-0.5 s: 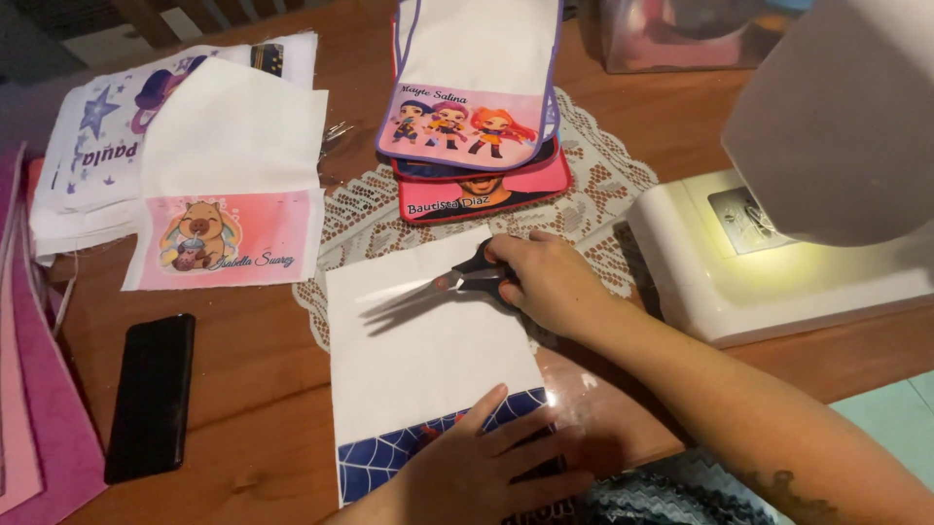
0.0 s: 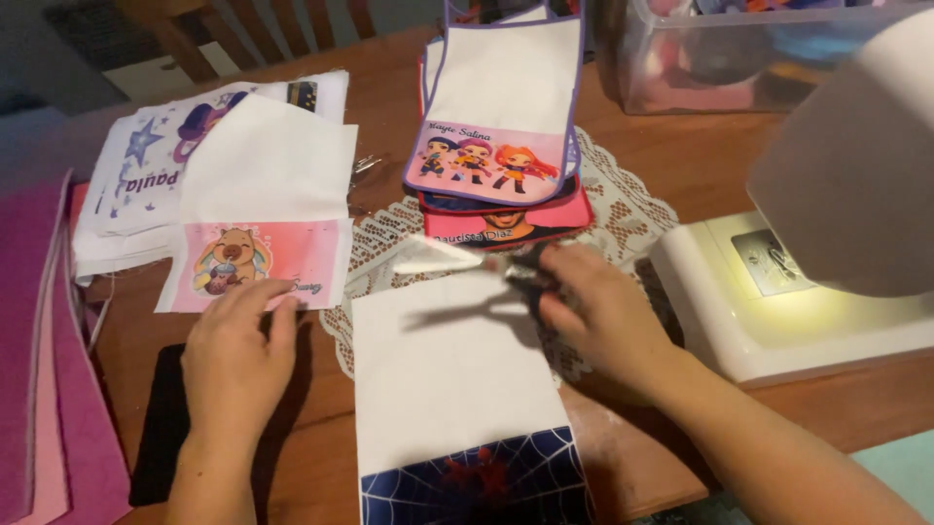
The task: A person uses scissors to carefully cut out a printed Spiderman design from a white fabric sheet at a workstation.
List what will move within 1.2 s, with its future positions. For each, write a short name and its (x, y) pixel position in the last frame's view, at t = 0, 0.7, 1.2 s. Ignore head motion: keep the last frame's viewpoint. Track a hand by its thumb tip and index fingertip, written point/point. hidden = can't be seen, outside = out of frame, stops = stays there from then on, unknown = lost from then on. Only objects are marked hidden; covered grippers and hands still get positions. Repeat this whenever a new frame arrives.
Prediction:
black and red scissors: (496, 262) (461, 359) (434, 334)
left hand: (286, 304)/(290, 291) (471, 392)/(461, 324) (436, 349)/(433, 299)
right hand: (548, 305)/(541, 268) (489, 373)/(476, 347) (494, 377)/(479, 369)

